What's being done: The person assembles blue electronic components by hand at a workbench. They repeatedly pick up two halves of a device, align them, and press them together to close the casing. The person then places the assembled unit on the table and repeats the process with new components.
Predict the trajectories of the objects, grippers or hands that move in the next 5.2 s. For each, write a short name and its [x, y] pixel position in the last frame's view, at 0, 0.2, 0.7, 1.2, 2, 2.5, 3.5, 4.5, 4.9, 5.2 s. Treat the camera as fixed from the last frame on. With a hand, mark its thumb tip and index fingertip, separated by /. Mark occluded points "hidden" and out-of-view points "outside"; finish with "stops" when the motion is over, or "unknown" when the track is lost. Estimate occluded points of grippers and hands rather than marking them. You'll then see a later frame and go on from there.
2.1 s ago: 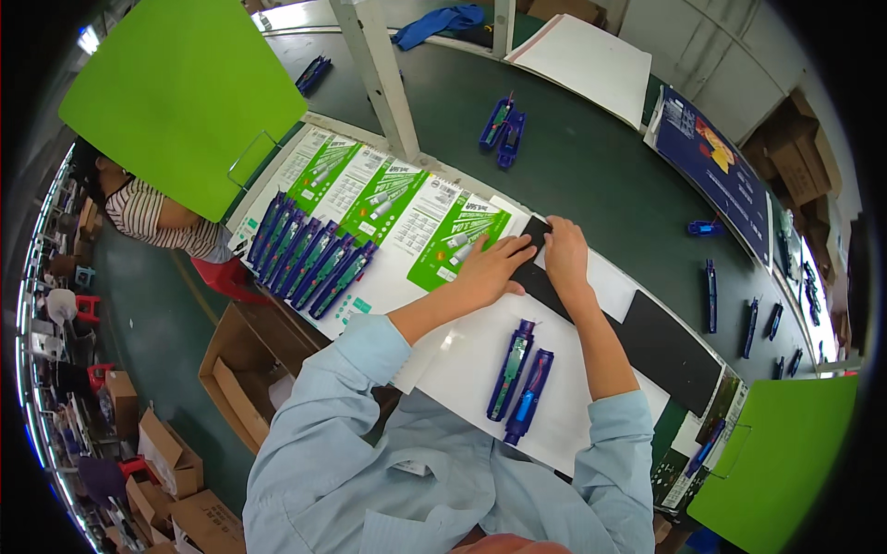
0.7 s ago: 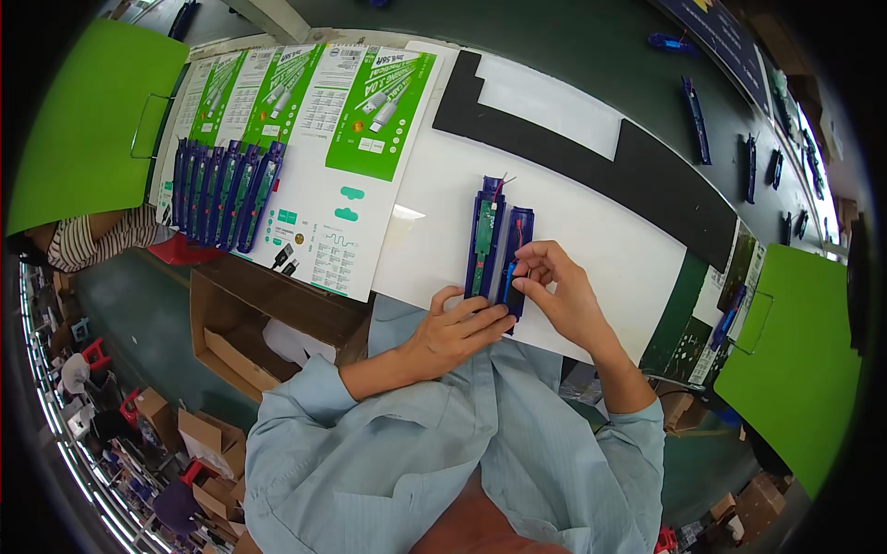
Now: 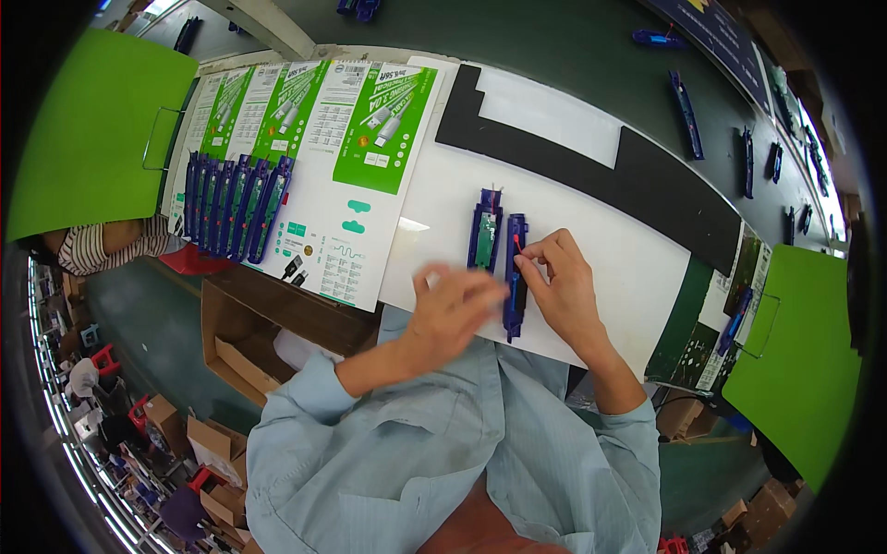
blue casing half with circuit board: [484, 242] [484, 242] [484, 242] [479, 254] [481, 258] [480, 259] [481, 253] outside stops
blue casing half with battery: [516, 276] [516, 282] [515, 280] [510, 276] [512, 307] [510, 307] [505, 304] [473, 0] stops
blue casing half with circuit board: [686, 115] [686, 115] [686, 115] [686, 115] [686, 115] [686, 115] [686, 115] [594, 67] [567, 88] [488, 243]
blue casing half with battery: [660, 39] [660, 39] [660, 39] [660, 39] [660, 39] [660, 39] [660, 39] outside [593, 46] [533, 240]
small black foam pad: [520, 294] hidden hidden hidden hidden hidden hidden [473, 1] stops
left hand: [487, 312]/[504, 289] [495, 261]/[513, 245] [497, 272]/[494, 263] [478, 291]/[479, 274] [487, 334]/[490, 314] [485, 333]/[491, 312] [483, 330]/[488, 307] [596, 111]/[604, 79] [546, 154]/[575, 134] [458, 292]/[490, 269]
right hand: [518, 263]/[526, 258] [519, 273]/[524, 267] [507, 268]/[507, 262] [499, 272]/[498, 263] [497, 276]/[497, 273] [494, 279]/[494, 274] [502, 277]/[498, 262] [534, 4]/outside [586, 92]/[578, 63] [514, 300]/[517, 264]

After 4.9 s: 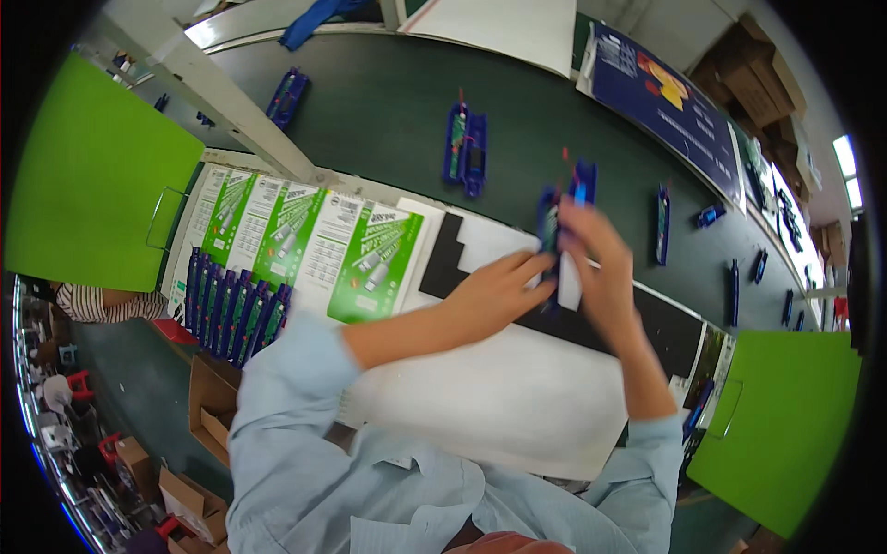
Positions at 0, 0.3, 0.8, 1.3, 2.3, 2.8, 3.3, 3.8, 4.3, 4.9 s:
blue casing half with circuit board: [549, 242] [465, 383] [466, 382] [471, 377] [470, 400] [470, 400] [464, 400] [463, 404] [461, 399] [459, 397]
blue casing half with battery: [579, 201] [503, 381] [499, 382] [506, 377] [503, 386] [501, 394] [492, 402] [486, 416] [481, 433] [481, 434]
left hand: [523, 304]/[551, 287] [436, 419]/[465, 405] [451, 300]/[445, 256] [469, 444]/[491, 429] [469, 425]/[487, 411] [480, 378]/[480, 372] [450, 410]/[455, 398] [457, 411]/[462, 400] [459, 438]/[468, 424] [455, 438]/[467, 425]
right hand: [566, 247]/[562, 219] [484, 428]/[488, 402] [463, 251]/[470, 241] [512, 391]/[516, 383] [497, 365]/[502, 358] [492, 380]/[495, 375] [476, 398]/[477, 392] [472, 403]/[473, 396] [472, 395]/[476, 398] [472, 395]/[475, 396]

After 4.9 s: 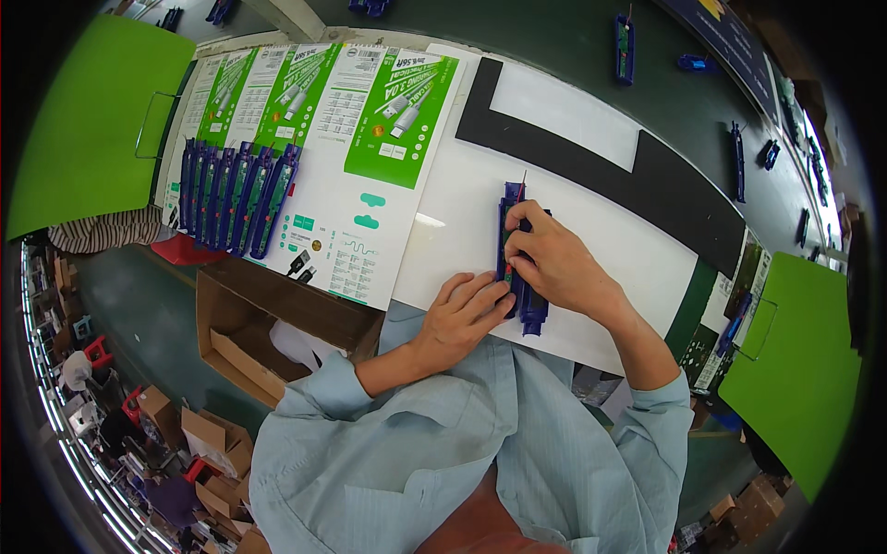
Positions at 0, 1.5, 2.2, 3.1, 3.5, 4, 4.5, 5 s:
blue casing half with circuit board: [509, 248] [514, 244] [506, 19] outside stops
blue casing half with battery: [534, 301] [544, 303] [530, 46] outside stops
blue casing half with circuit board: [624, 48] [624, 48] [624, 48] [493, 251] [490, 260] [490, 260] [489, 246] [490, 246]
blue casing half with battery: [693, 62] [693, 62] [693, 62] [534, 244] stops
small black foam pad: hidden hidden [525, 54] outside outside outside hidden hidden
small black foam pad: hidden hidden hidden hidden [486, 69] [547, 172] [533, 272] [531, 271]
left hand: [493, 319]/[508, 300] [495, 316]/[508, 295] [481, 84]/[487, 74] [487, 319]/[493, 297] [483, 153]/[481, 90] [493, 224]/[499, 190] [500, 329]/[523, 311] [501, 329]/[522, 311]
right hand: [515, 259]/[518, 261] [522, 268]/[523, 252] [522, 81]/[521, 48] [518, 288]/[515, 258] [483, 79]/[495, 67] [546, 168]/[551, 162] [535, 263]/[541, 257] [533, 261]/[544, 247]

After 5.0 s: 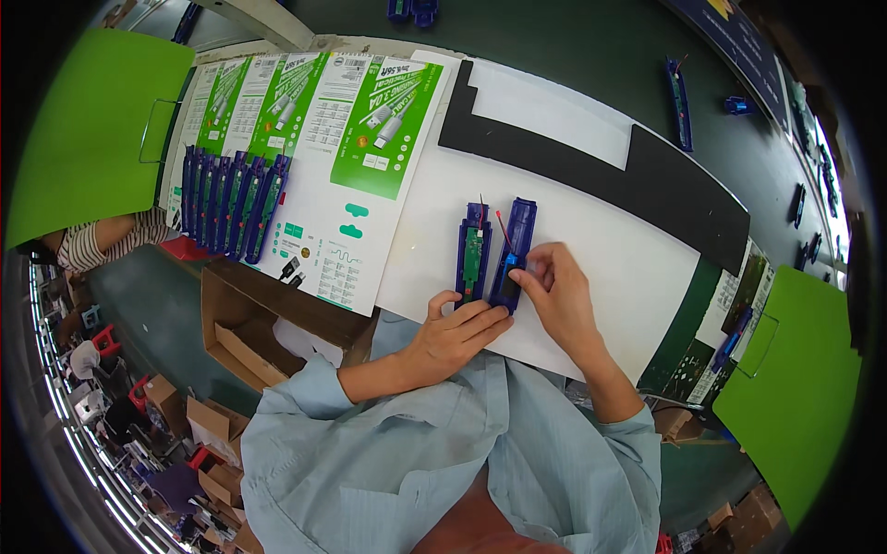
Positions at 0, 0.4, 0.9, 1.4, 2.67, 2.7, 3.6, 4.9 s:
blue casing half with circuit board: [473, 256] [475, 273] [475, 273] [470, 271] [472, 270] [472, 270] [470, 24] outside
blue casing half with battery: [513, 256] [512, 278] [517, 278] [501, 290] [497, 314] [497, 314] [504, 62] outside
small black foam pad: [511, 283] outside stops
left hand: [483, 338]/[504, 321] [483, 278]/[492, 262] [495, 267]/[493, 256] [465, 298]/[466, 285] [474, 336]/[478, 311] [474, 336]/[478, 311] [476, 82]/[479, 69] [452, 185]/[459, 149]
right hand: [517, 271]/[530, 257] [503, 240]/[513, 233] [509, 262]/[511, 255] [483, 290]/[482, 282] [483, 284]/[484, 279] [482, 285]/[483, 280] [501, 72]/[514, 52] [723, 236]/[738, 244]

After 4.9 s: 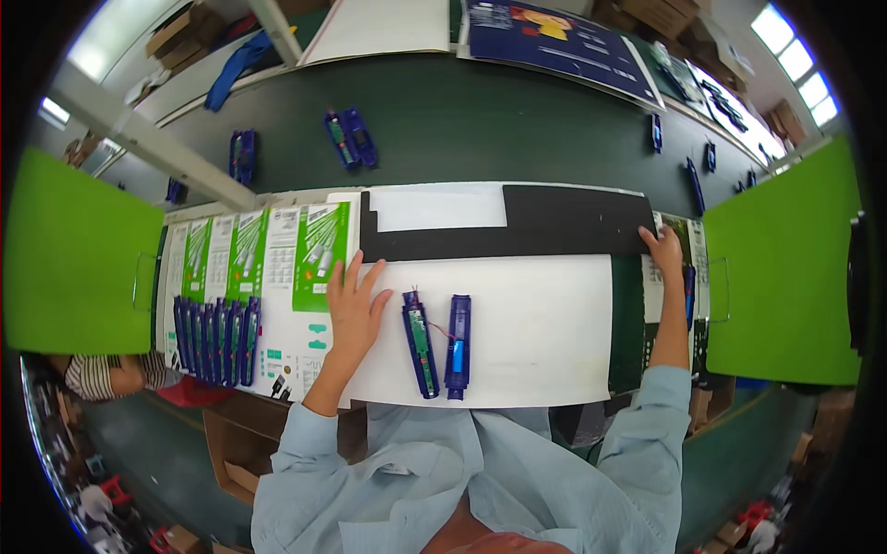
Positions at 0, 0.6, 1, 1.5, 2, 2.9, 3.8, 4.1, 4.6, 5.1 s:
blue casing half with battery: [457, 346] [457, 346] [457, 346] [466, 340] [468, 340] [463, 350] [454, 353] [451, 359] [454, 367] [454, 370]
small black foam pad: hidden hidden [386, 231] [473, 361] [466, 363] hidden hidden hidden hidden hidden
left hand: [384, 294]/[379, 265] [386, 277]/[380, 255] [391, 277]/[385, 251] [459, 406]/[469, 387] [457, 405]/[470, 385] [432, 347]/[429, 339] [427, 374]/[423, 360] [430, 374]/[429, 366] [450, 411]/[447, 386] [449, 411]/[448, 386]
right hand: [640, 229]/[659, 226] [422, 228]/[421, 215] [386, 224]/[394, 215] [483, 346]/[486, 341] [472, 352]/[476, 346] [448, 345]/[452, 340] [440, 355]/[442, 349] [433, 359]/[430, 355] [439, 359]/[439, 354] [441, 360]/[440, 354]

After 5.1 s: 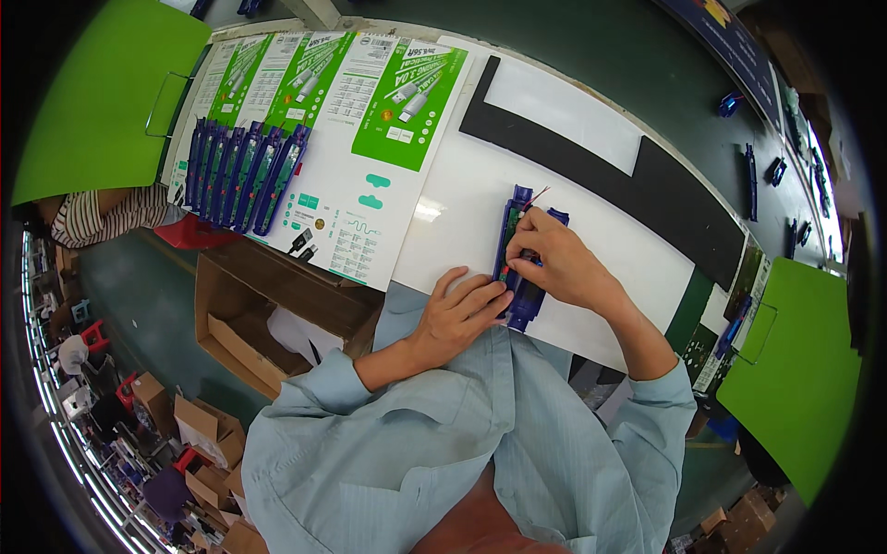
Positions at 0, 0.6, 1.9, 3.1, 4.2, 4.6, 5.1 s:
blue casing half with circuit board: [509, 245] [510, 247] [501, 233] [511, 4] stops
blue casing half with battery: [531, 284] [535, 287] [536, 269] [538, 10] stops
blue casing half with circuit board: [751, 181] [751, 181] [751, 181] [722, 128] [490, 218] stops
blue casing half with battery: [729, 104] [729, 104] [729, 104] [740, 130] [541, 244] stops
small black foam pad: hidden hidden [532, 286] [541, 14] stops
left hand: [495, 323]/[510, 296] [494, 323]/[508, 296] [483, 312]/[502, 286] [588, 182]/[603, 160] [499, 126]/[497, 94] [503, 129]/[498, 96] [509, 131]/[499, 97]
right hand: [515, 265]/[516, 258] [513, 268]/[516, 264] [517, 312]/[536, 257] [719, 143]/[729, 134] [542, 93]/[539, 84] [497, 65]/[508, 61] [503, 70]/[513, 64]

